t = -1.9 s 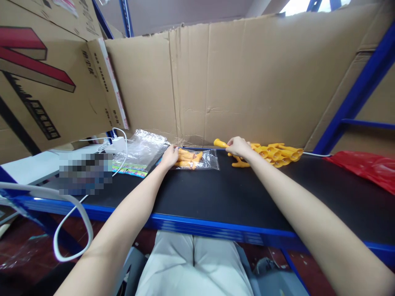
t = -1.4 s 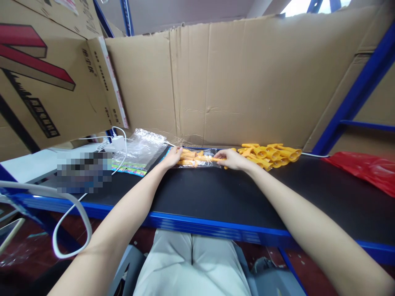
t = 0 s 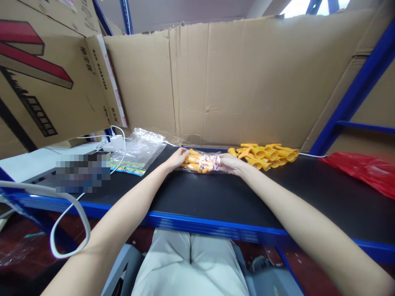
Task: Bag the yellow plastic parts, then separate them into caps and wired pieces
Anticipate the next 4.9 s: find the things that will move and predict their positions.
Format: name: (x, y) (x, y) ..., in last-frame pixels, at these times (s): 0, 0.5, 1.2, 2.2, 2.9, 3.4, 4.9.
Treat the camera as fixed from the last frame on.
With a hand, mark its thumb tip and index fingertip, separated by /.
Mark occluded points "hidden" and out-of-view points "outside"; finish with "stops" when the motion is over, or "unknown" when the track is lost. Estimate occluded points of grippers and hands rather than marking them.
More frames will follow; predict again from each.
clear plastic bag of yellow parts: (201, 162) (201, 162) (194, 163) (201, 175) (198, 177) (196, 176) hidden
left hand: (189, 150)/(190, 152) (187, 154)/(190, 155) (188, 152)/(184, 154) (187, 156)/(186, 156) (180, 160)/(184, 161) (182, 152)/(187, 157) (187, 153)/(192, 148)
right hand: (212, 164)/(211, 161) (217, 153)/(216, 158) (217, 150)/(223, 166) unknown

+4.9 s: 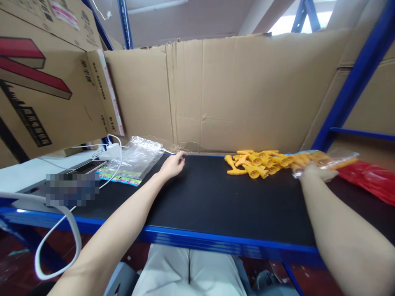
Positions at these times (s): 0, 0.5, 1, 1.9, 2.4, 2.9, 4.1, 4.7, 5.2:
clear plastic bag with colorful header: hidden hidden (133, 162) (134, 162) (134, 161) (136, 160) (168, 163) (177, 164) (176, 163)
yellow plastic horn-shaped part: (236, 171) (236, 171) (236, 171) (236, 171) (236, 171) (236, 171) (236, 171) (217, 176) (208, 173)
left hand: (184, 161)/(189, 156) (184, 161)/(189, 156) (184, 162)/(188, 158) (156, 167)/(154, 161) (157, 165)/(155, 160) (162, 163)/(154, 161) (176, 173)/(186, 171) (177, 172)/(182, 177) (175, 172)/(180, 175)

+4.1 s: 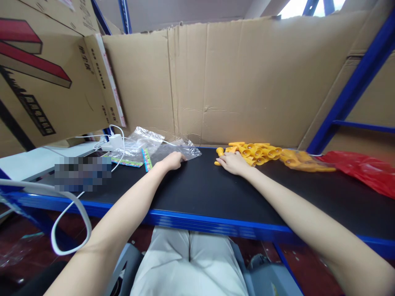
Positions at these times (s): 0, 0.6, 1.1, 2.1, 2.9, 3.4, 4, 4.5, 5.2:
clear plastic bag with colorful header: (170, 154) (179, 154) (178, 153) (180, 155) (190, 154) (194, 156) (197, 153) (196, 155) (197, 158)
yellow plastic horn-shaped part: (219, 163) (218, 164) (210, 162) (214, 161) (216, 156) (196, 159) (189, 151) (185, 156) (189, 163)
left hand: (178, 163)/(188, 162) (179, 163)/(183, 167) (177, 163)/(182, 166) (202, 160)/(194, 159) (212, 154)/(210, 159) (174, 155)/(173, 150) (178, 156)/(177, 151) (179, 152)/(178, 151) (186, 153)/(187, 151)
right hand: (218, 159)/(221, 163) (221, 160)/(216, 162) (220, 162)/(214, 159) (223, 169)/(223, 164) (210, 163)/(211, 161) (203, 166)/(203, 162) (197, 157)/(196, 154) (196, 161)/(192, 154) (195, 164)/(192, 161)

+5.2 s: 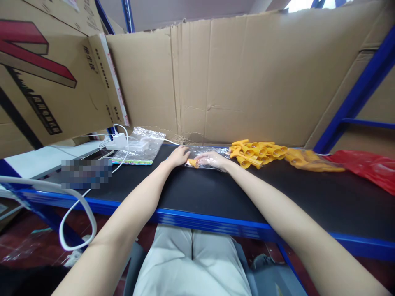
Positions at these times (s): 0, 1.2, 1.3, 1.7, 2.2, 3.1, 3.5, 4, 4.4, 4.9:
yellow plastic horn-shaped part: hidden hidden hidden (239, 154) (233, 153) (218, 158) (197, 157) (199, 156) (197, 155) (195, 154)
left hand: (189, 151)/(190, 150) (185, 153)/(185, 156) (185, 153)/(185, 156) (185, 153)/(185, 156) (185, 153)/(185, 158) (185, 153)/(185, 157) (191, 155)/(190, 152) (186, 144)/(190, 146) (193, 153)/(193, 152) (192, 154)/(193, 153)
right hand: (198, 163)/(195, 160) (243, 150)/(242, 145) (243, 150)/(244, 144) (235, 153)/(240, 149) (230, 159)/(231, 157) (224, 162)/(223, 161) (205, 158)/(203, 154) (212, 164)/(212, 162) (202, 160)/(202, 156) (199, 167)/(195, 166)

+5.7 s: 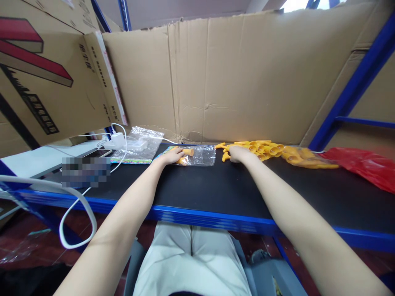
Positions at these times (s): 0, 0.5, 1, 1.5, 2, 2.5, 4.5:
yellow plastic horn-shaped part: (228, 155) (217, 145) (211, 148) (204, 150) (200, 152) (199, 153) hidden
yellow plastic horn-shaped part: hidden hidden hidden (229, 150) (229, 150) (229, 150) (223, 137)
left hand: (185, 152)/(186, 152) (185, 152)/(186, 151) (187, 153)/(188, 151) (189, 154)/(189, 152) (191, 155)/(186, 148) (193, 154)/(189, 146) (187, 152)/(186, 152)
right hand: (233, 161)/(229, 159) (217, 141)/(218, 142) (217, 147)/(211, 147) (211, 150)/(206, 151) (207, 155)/(206, 156) (206, 153)/(206, 155) (225, 130)/(231, 126)

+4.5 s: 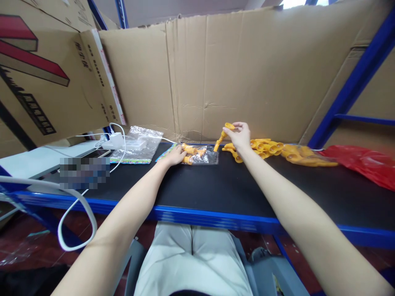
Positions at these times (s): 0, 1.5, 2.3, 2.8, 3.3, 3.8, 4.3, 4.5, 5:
yellow plastic horn-shaped part: (223, 136) (207, 159) (200, 157) (194, 155) (194, 155) (194, 155) hidden hidden hidden
yellow plastic horn-shaped part: hidden hidden hidden (234, 147) (225, 155) (225, 144) (212, 150) (209, 152) (205, 155)
left hand: (186, 151)/(186, 152) (193, 148)/(192, 149) (191, 147)/(191, 147) (187, 148)/(187, 149) (185, 148)/(184, 147) (184, 147)/(185, 148) (189, 146)/(191, 147) (190, 146)/(192, 148) (190, 145)/(191, 143)
right hand: (224, 129)/(231, 125) (207, 159)/(206, 158) (208, 157)/(208, 157) (224, 148)/(223, 148) (229, 154)/(224, 150) (228, 149)/(229, 145) (216, 154)/(213, 152) (214, 156)/(211, 153) (210, 153)/(205, 147)

